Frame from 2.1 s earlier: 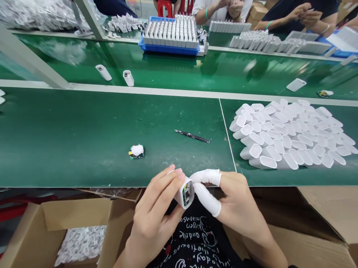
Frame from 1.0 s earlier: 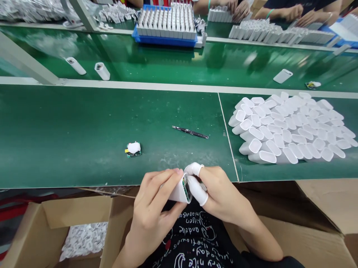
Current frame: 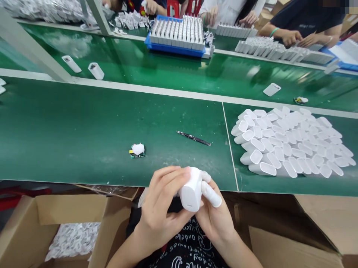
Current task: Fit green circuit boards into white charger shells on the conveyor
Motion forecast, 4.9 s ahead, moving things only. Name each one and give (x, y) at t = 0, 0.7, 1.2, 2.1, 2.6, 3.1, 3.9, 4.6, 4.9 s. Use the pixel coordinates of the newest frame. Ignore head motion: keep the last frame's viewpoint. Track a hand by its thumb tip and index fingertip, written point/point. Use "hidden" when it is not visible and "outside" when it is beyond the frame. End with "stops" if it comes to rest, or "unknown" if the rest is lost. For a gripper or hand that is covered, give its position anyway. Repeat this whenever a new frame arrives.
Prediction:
white charger shell with circuit board: (191, 191) (237, 180) (167, 170) (178, 172) (195, 50) (157, 63) stops
white charger shell: hidden hidden hidden hidden hidden (234, 126) (185, 190) (176, 169) (204, 176)
green circuit board: (137, 150) (137, 150) (137, 150) (137, 150) (137, 150) (137, 150) (139, 150) (185, 162) (207, 143)
left hand: (195, 194)/(191, 175) (150, 174)/(149, 163) (157, 184)/(150, 164) (167, 177)/(182, 157) unknown
right hand: (202, 181)/(200, 172) (216, 183)/(220, 169) (180, 176)/(175, 166) (186, 161)/(183, 154) (191, 76)/(195, 71) (232, 132)/(234, 137) (141, 155)/(137, 154) (201, 177)/(199, 148) (223, 160)/(220, 130)

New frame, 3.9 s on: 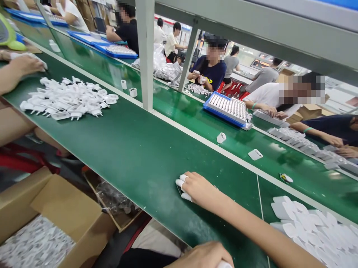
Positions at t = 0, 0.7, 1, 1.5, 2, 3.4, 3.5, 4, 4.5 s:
white charger shell: (224, 264) (232, 236) (261, 262) (243, 252) (247, 257) (229, 232) (229, 231) (227, 237) (211, 227)
green circuit board: (182, 188) (264, 241) (285, 233) outside outside (235, 233) (235, 233) (234, 238) (218, 232)
left hand: outside/(229, 260) (250, 261)/(241, 231) outside/(262, 239) (244, 265)/(246, 231) outside/(249, 235) (220, 227)/(235, 218) (217, 224)/(233, 219) (217, 229)/(232, 222) (204, 225)/(222, 220)
right hand: (182, 193)/(177, 189) (276, 267)/(272, 232) (299, 261)/(293, 225) outside/(282, 266) outside/(279, 264) (238, 239)/(230, 228) (235, 237)/(228, 229) (233, 235)/(229, 237) (219, 231)/(223, 241)

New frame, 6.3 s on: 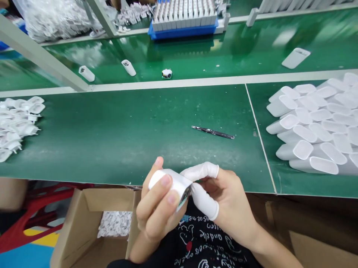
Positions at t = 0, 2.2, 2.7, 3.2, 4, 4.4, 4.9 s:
white charger shell: (172, 188) (176, 49) (120, 32) stops
green circuit board: (184, 197) (171, 29) outside stops
green circuit board: (167, 74) (167, 74) (167, 74) (73, 58) hidden hidden hidden
white charger shell: hidden hidden (175, 125) (172, 118) hidden (241, 58) hidden
left hand: (185, 178)/(173, 193) (188, 62)/(184, 51) (186, 137)/(183, 120) (178, 123)/(172, 118) unknown

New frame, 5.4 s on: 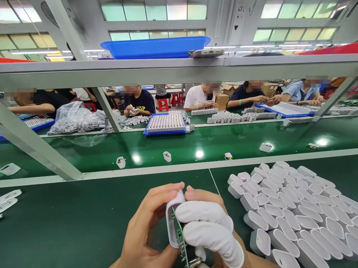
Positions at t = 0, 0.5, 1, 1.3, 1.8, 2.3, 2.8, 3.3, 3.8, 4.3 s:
green circuit board: (181, 238) (178, 241) (172, 231) (177, 204) (180, 205) (177, 214) (178, 216) (175, 212) (174, 213) (184, 220)
white charger shell: (175, 220) (174, 218) (173, 215) (178, 203) (177, 204) (165, 217) (165, 219) (166, 213) (163, 214) (172, 224)
left hand: (180, 225)/(181, 195) (179, 224)/(180, 195) (184, 218)/(180, 191) (176, 204)/(175, 183) (181, 207)/(175, 192) (172, 204)/(162, 197) (175, 206)/(158, 200) (174, 201)/(162, 196) (172, 204)/(161, 198) (173, 215)/(173, 208)
right hand: (170, 236)/(182, 195) (186, 234)/(191, 193) (179, 262)/(172, 223) (179, 230)/(183, 175) (172, 217)/(173, 182) (169, 227)/(164, 201) (176, 228)/(169, 201) (180, 200)/(171, 203) unknown

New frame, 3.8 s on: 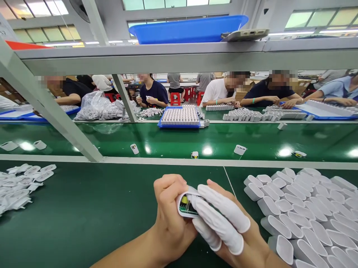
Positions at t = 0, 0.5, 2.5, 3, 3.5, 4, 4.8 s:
green circuit board: (189, 205) (198, 211) outside outside outside outside (206, 150)
white charger shell: (189, 203) (197, 210) outside outside outside outside (205, 151)
left hand: (195, 195)/(188, 188) (196, 206)/(201, 199) outside/(123, 261) outside outside outside/(174, 252) (157, 205)/(162, 194)

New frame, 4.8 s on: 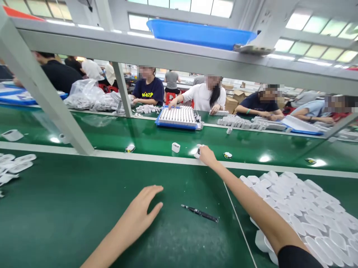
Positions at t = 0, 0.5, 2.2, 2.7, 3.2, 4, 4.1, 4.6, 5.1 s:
green circuit board: (199, 151) (155, 151) stops
white charger shell: (199, 152) (155, 153) stops
green circuit board: (130, 148) (130, 148) (108, 145) (169, 219) stops
green circuit board: (228, 155) (228, 155) (228, 155) (228, 155) (198, 169) outside outside outside outside
white charger shell: hidden hidden hidden hidden (141, 236) (198, 266) outside outside outside
left hand: (158, 200)/(162, 190) (210, 236)/(212, 227) unknown
right hand: (192, 147)/(194, 143) (178, 237)/(172, 189) (107, 151)/(108, 147) (182, 171)/(180, 164) (196, 169)/(198, 165) outside/(228, 235) outside/(239, 264) outside outside

